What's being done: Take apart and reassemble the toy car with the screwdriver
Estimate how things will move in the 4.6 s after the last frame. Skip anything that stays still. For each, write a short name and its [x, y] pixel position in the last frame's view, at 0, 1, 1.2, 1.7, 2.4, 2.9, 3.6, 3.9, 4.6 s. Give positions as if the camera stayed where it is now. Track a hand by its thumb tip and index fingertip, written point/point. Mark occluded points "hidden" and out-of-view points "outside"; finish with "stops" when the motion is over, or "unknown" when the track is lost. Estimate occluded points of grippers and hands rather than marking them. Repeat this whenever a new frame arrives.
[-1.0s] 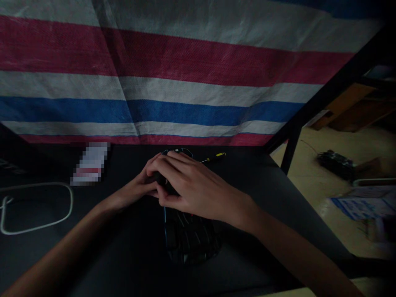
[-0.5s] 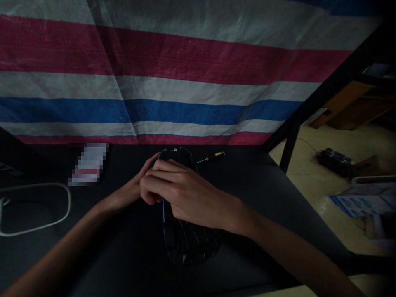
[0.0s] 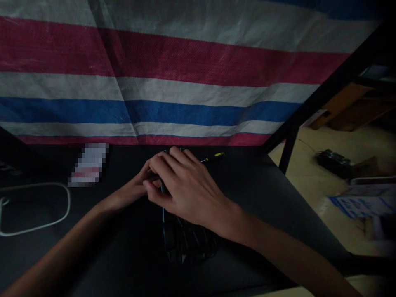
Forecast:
blue toy car body shell: [164, 218] [164, 215] [164, 213] [164, 213] [164, 213] [165, 214] [164, 208] [163, 207] [162, 204]
black-handled screwdriver: hidden [163, 179] [164, 175] [159, 179] [168, 187] [173, 190] [220, 150] hidden hidden
yellow and black screwdriver: [213, 157] [213, 157] [213, 157] [213, 157] [213, 157] [213, 157] [213, 157] [212, 157] [234, 153]
left hand: [162, 186]/[165, 164] [163, 187]/[163, 155] [165, 187]/[164, 156] [163, 187]/[165, 159] [164, 186]/[161, 154] stops
right hand: [150, 183]/[150, 173] [169, 190]/[156, 190] [169, 184]/[159, 189] [160, 188]/[153, 177] [161, 182]/[156, 181] [163, 156]/[156, 177] [209, 152]/[208, 149] [216, 162]/[215, 156] [237, 155]/[234, 153]

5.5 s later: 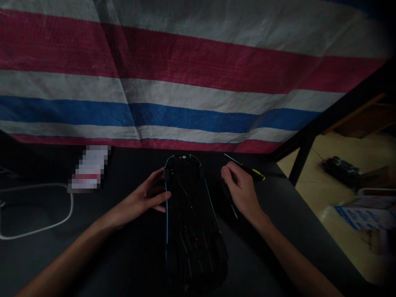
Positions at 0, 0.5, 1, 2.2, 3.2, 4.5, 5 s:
black toy car chassis: [192, 218] [196, 224] [193, 227] [207, 176] [192, 176] [224, 196] [228, 188]
blue toy car body shell: [167, 220] [170, 223] [167, 224] [172, 176] [162, 165] [181, 196] [182, 195]
left hand: [171, 193]/[169, 166] [172, 195]/[170, 166] [172, 192]/[167, 165] [152, 165]/[149, 153] [151, 162]/[150, 149] [166, 176]/[162, 158] [166, 174]/[164, 163]
right hand: [219, 169]/[218, 175] [163, 177]/[174, 158] [167, 174]/[175, 153] [225, 174]/[216, 170] [214, 180]/[206, 174] [228, 180]/[220, 172] [232, 172]/[223, 171]

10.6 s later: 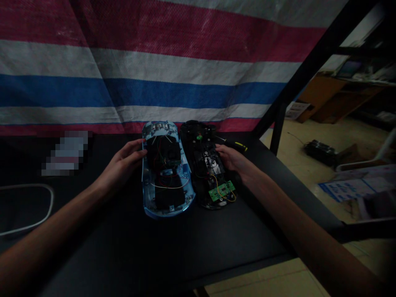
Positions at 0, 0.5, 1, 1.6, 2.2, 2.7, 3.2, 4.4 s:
black toy car chassis: [207, 163] [208, 163] [230, 149] [219, 146] [162, 179] [159, 175] [164, 172] [164, 172]
blue toy car body shell: [166, 169] [167, 169] [164, 170] [163, 170] [147, 192] [147, 194] [146, 191] [140, 175]
left hand: [148, 151]/[148, 141] [149, 151]/[148, 141] [146, 151]/[145, 142] [144, 151]/[144, 143] [142, 151]/[139, 140] [143, 153]/[139, 140] [140, 148]/[139, 139] [144, 150]/[141, 137]
right hand: [212, 150]/[210, 147] [213, 149]/[211, 149] [234, 142]/[217, 147] [232, 124]/[209, 138] [131, 153]/[162, 137] [133, 150]/[161, 137] [175, 131]/[173, 128] [197, 161]/[197, 162]

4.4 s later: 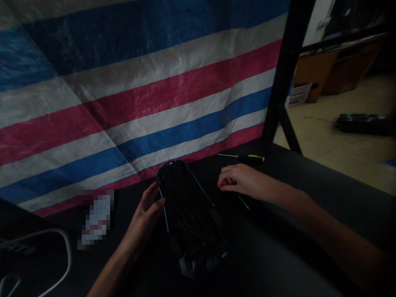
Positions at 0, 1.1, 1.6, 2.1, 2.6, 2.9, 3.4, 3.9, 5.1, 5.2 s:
black-handled screwdriver: [239, 197] [239, 197] [239, 197] [239, 197] [239, 197] [239, 197] [239, 197] [217, 167] [212, 174] [212, 174]
right hand: [219, 190]/[219, 191] [222, 208]/[222, 211] [204, 190]/[204, 191] [201, 194]/[203, 195] [208, 181]/[207, 182] [202, 191]/[202, 189] [216, 177]/[216, 176] [224, 157]/[229, 148] [217, 173]/[218, 160] [217, 172]/[219, 160]

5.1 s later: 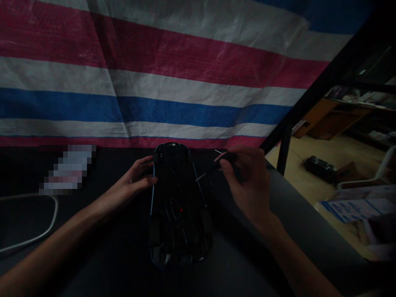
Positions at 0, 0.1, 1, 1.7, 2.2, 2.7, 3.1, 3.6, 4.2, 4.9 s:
black-handled screwdriver: [220, 164] [220, 164] [208, 164] [220, 164] [217, 164] [217, 161] [214, 162] [218, 165] [218, 164] [217, 169]
right hand: [222, 165]/[230, 153] [221, 163]/[230, 152] [203, 148]/[198, 152] [211, 155]/[210, 152] [215, 158]/[210, 147] [214, 157]/[214, 149] [217, 157]/[211, 147] [212, 159]/[209, 155] [220, 158]/[210, 153] [214, 162]/[212, 167]

